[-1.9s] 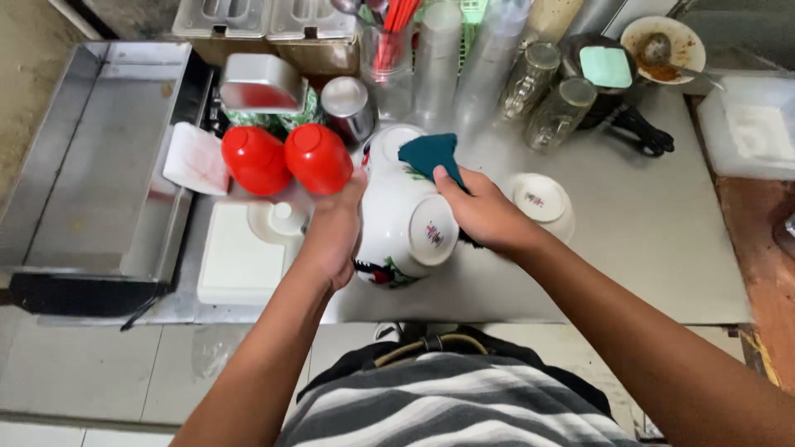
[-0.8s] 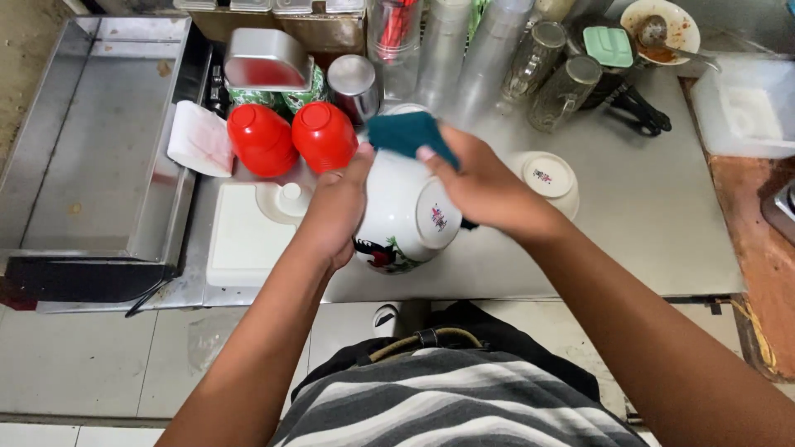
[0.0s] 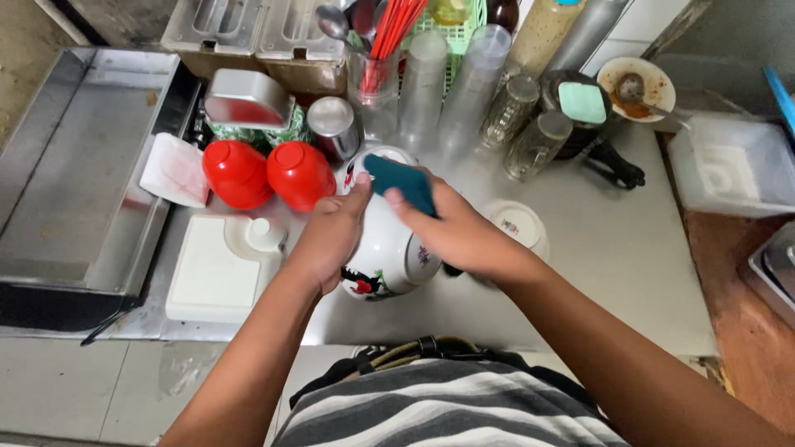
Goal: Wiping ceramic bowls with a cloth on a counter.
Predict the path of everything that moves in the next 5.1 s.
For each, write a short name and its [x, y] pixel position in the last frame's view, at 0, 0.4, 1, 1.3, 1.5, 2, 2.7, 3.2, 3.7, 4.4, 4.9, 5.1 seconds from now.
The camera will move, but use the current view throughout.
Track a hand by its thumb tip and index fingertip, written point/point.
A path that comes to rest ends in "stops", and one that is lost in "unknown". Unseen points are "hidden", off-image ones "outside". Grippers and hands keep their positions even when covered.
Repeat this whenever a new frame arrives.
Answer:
white ceramic bowl with rooster pattern: [388, 246] [400, 239] [403, 188] [394, 175] [399, 188] [410, 193] [404, 199] [398, 218] [377, 232] [401, 285] [382, 287] [381, 291]
dark teal cloth: [402, 184] [407, 170] [454, 150] [455, 144] [419, 118] [433, 110] [439, 145] [444, 171] [415, 205] [424, 232] [425, 203] [396, 229]
left hand: [366, 182]/[389, 210] [387, 179]/[394, 214] [392, 131]/[408, 167] [373, 114]/[398, 141] [392, 124]/[408, 148] [380, 131]/[414, 146] [355, 159]/[388, 155] [348, 186]/[379, 180] [334, 190]/[359, 192] [383, 219]/[401, 234] [376, 219]/[393, 237] [373, 216]/[397, 224]
right hand: [395, 200]/[388, 183] [408, 167]/[407, 156] [444, 144]/[428, 155] [446, 126]/[426, 143] [425, 112]/[412, 127] [433, 105]/[414, 115] [435, 136]/[425, 143] [433, 173]/[427, 185] [406, 229]/[415, 185] [425, 245]/[394, 207] [422, 221]/[409, 185] [395, 260]/[391, 203]

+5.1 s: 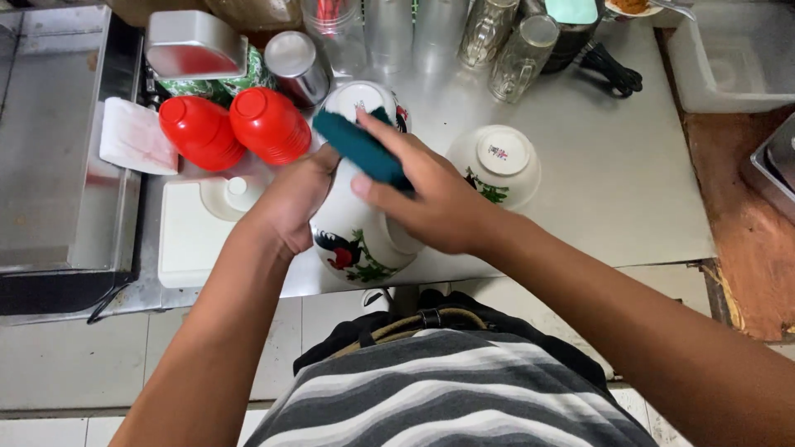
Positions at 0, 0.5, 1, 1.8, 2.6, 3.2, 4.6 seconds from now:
white ceramic bowl with rooster pattern: [364, 223] [383, 205] [388, 196] [402, 185] [406, 153] [402, 135] [383, 186]
dark teal cloth: [363, 149] [392, 143] [416, 126] [429, 121] [458, 99] [451, 100] [383, 144]
left hand: [342, 144]/[372, 150] [328, 105]/[378, 132] [350, 104]/[389, 142] [374, 119]/[398, 148] [360, 139]/[388, 124] [340, 105]/[378, 89] [332, 125]/[361, 146]
right hand: [366, 182]/[355, 121] [386, 142]/[372, 120] [398, 144]/[413, 124] [437, 101]/[439, 103] [455, 93]/[434, 94] [447, 50]/[424, 62] [360, 124]/[373, 123]

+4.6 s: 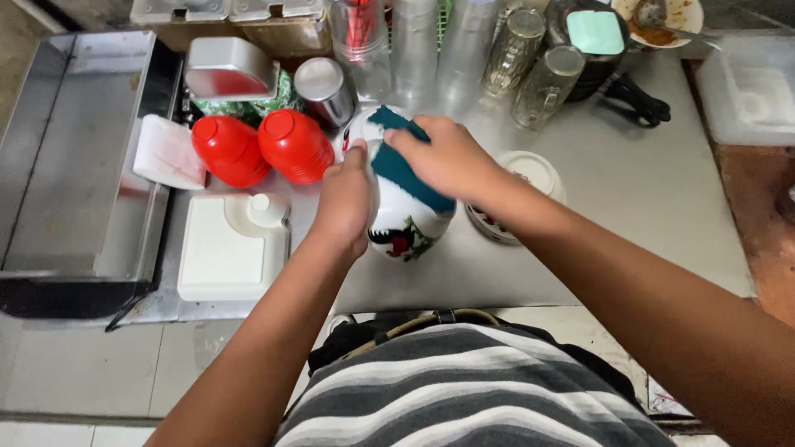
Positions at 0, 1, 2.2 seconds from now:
white ceramic bowl with rooster pattern: [405, 205] [397, 221] [418, 205]
dark teal cloth: [407, 164] [420, 195] [456, 167]
left hand: [358, 146]/[385, 166] [356, 167]/[382, 164] [368, 159]/[397, 152]
right hand: [387, 145]/[398, 144] [421, 202]/[407, 147] [433, 165]/[420, 134]

